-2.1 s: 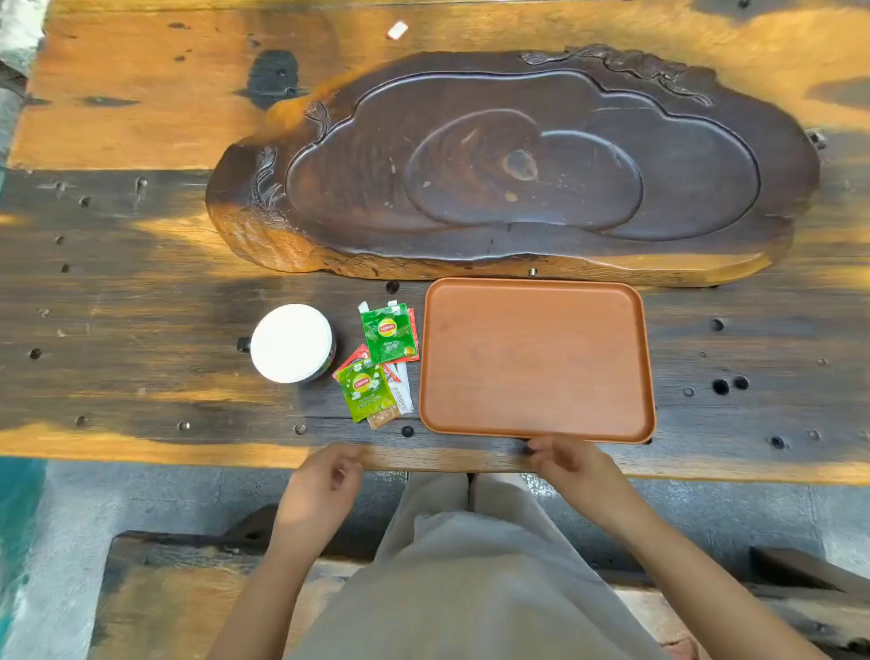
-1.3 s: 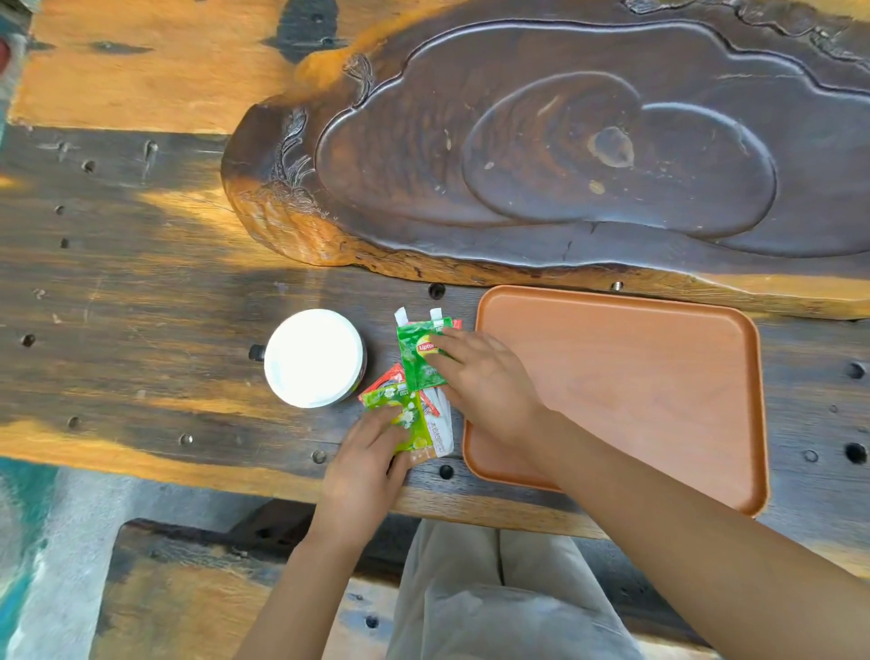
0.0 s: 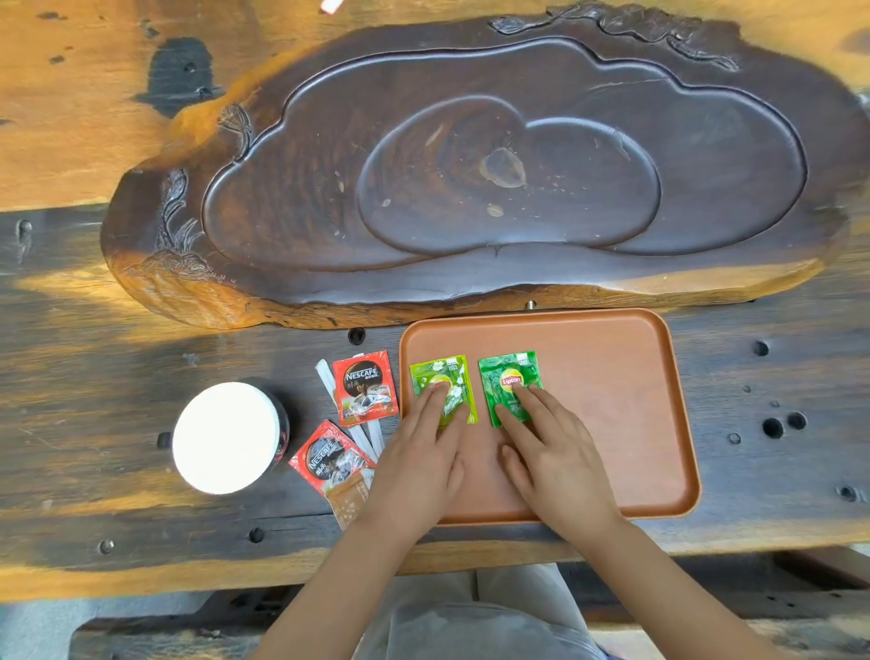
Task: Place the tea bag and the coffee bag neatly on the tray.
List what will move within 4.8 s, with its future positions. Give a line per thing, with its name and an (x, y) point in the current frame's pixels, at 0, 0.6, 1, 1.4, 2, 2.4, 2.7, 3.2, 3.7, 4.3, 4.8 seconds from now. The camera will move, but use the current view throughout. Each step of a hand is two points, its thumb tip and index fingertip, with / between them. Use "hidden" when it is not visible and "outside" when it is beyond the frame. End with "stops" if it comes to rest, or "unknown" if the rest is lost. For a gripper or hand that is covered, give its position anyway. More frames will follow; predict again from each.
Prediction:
light green Lipton tea bag: (443, 389) (440, 355) stops
dark green Lipton tea bag: (513, 388) (506, 351) stops
red Nescafe coffee sachet: (329, 459) (329, 459) (329, 459) (334, 456) (326, 480) (330, 461) (442, 454) (448, 446) (454, 432) (443, 432) (443, 432)
red Nescafe coffee sachet: (364, 388) (364, 388) (364, 388) (358, 390) (357, 397) (427, 408) (517, 451) (518, 444) (515, 426) stops
brown and white sugar packet: (351, 498) (351, 498) (351, 498) (351, 498) (351, 498) (351, 498) (351, 498) (351, 498) (351, 498) (368, 504) (369, 504)
left hand: (457, 449)/(464, 401) (450, 415)/(459, 369) (436, 425)/(436, 379) (337, 488)/(331, 447) (317, 490)/(322, 461) (317, 461)/(326, 431) (429, 439)/(454, 416) (445, 490)/(458, 448) (452, 472)/(467, 432) (373, 499)/(367, 463) (386, 534)/(373, 497)
right hand: (511, 452)/(505, 415) (500, 411)/(496, 376) (501, 406)/(495, 372) (411, 426)/(388, 391) (404, 432)/(379, 415) (474, 420)/(462, 414) (550, 471)/(542, 470) (519, 482)/(514, 443) (516, 462)/(512, 425) (472, 442)/(465, 414) (405, 427)/(382, 412)

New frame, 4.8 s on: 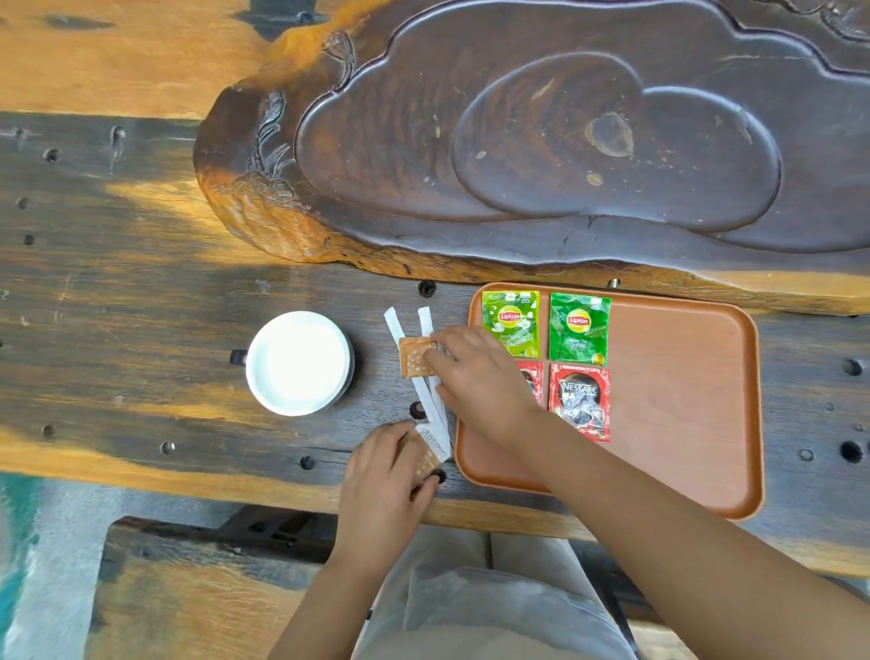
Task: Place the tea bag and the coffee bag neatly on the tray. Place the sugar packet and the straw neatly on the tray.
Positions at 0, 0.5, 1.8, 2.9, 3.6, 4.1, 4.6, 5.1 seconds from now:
brown and white sugar packet: (423, 452) (418, 445) (512, 460) (519, 454) stops
brown and white sugar packet: (423, 355) (434, 370) (577, 468) (586, 470) stops
white paper-wrapped straw: (416, 380) (416, 380) (416, 380) (412, 372) (403, 370) (393, 345) (448, 350) (659, 387)
white paper-wrapped straw: (434, 382) (434, 382) (434, 382) (431, 365) (415, 372) (402, 340) (504, 364) (718, 399)
left hand: (431, 485)/(424, 447) (404, 471)/(414, 462) (526, 514)/(528, 474) (430, 402)/(407, 386) (396, 403)/(403, 413) (390, 400)/(404, 404) (447, 380)/(453, 381) (643, 410)/(665, 414)
right hand: (464, 386)/(444, 367) (462, 384)/(459, 386) (583, 511)/(571, 478) (424, 373)/(440, 362) (428, 377)/(424, 372) (421, 372)/(415, 358) (498, 369)/(507, 383) (717, 394)/(743, 416)

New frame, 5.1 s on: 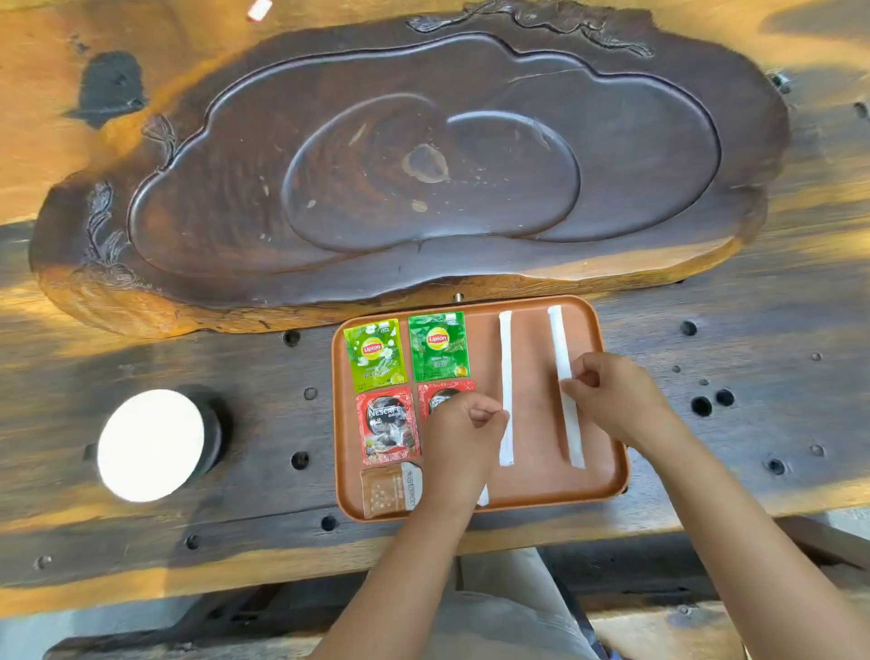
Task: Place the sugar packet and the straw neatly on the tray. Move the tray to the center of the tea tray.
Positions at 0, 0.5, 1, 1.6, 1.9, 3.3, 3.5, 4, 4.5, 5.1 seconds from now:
white paper-wrapped straw: (507, 388) (527, 391) (523, 393) (513, 399) (446, 145) stops
white paper-wrapped straw: (565, 386) (573, 395) (567, 394) (561, 398) (492, 144) stops
brown rectangular plastic tray: (477, 406) (477, 406) (477, 406) (477, 406) (477, 406) (462, 364) (438, 271) (409, 162) (415, 172) (415, 168)
left hand: (501, 413)/(511, 414) (510, 419)/(514, 398) (531, 436)/(535, 354) (525, 441)/(531, 362) (489, 414)/(490, 364) (280, 402)/(289, 358) (250, 309)/(269, 261) (253, 177)/(273, 148) (260, 178)/(283, 156) (260, 195)/(264, 182)
right hand: (567, 381)/(585, 399) (590, 391)/(595, 369) (565, 440)/(563, 368) (563, 442)/(558, 369) (581, 406)/(589, 357) (637, 354)/(614, 317) (613, 252)/(590, 225) (554, 132)/(529, 114) (554, 136)/(529, 122) (545, 152)/(536, 135)

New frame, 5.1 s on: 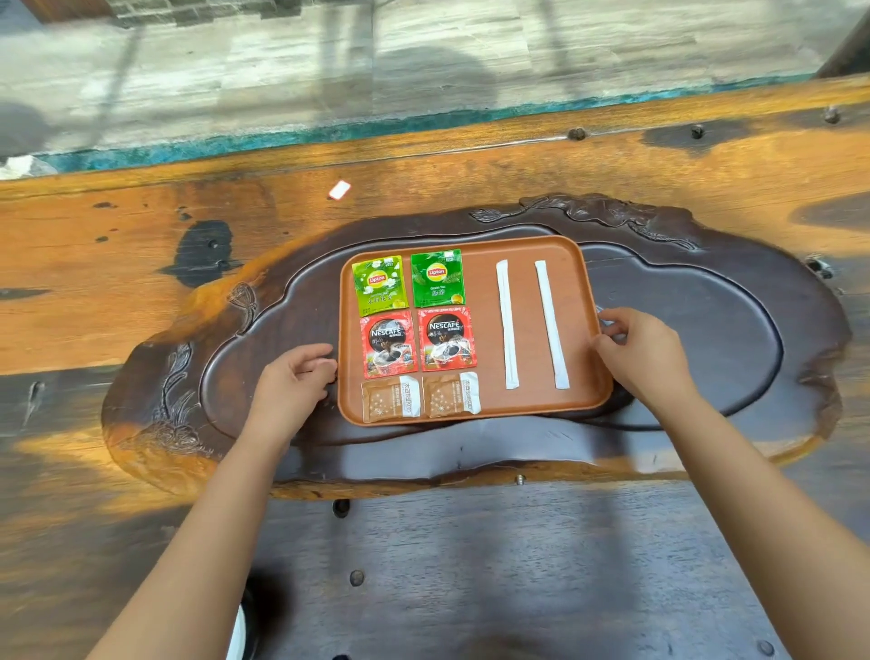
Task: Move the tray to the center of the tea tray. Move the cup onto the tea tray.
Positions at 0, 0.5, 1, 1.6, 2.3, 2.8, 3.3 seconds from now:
dark cup with white interior: (238, 633) (238, 633) (238, 633) (206, 641) (223, 524) (271, 360) (284, 334)
left hand: (329, 364)/(332, 348) (337, 575)/(341, 554) outside/(141, 611) outside/(165, 650) (143, 558)/(162, 548) (207, 373)/(217, 375) (227, 342)/(240, 342)
right hand: (605, 335)/(594, 317) (502, 538)/(487, 503) (450, 602)/(431, 547) (440, 597)/(428, 544) (439, 595)/(422, 530) stops

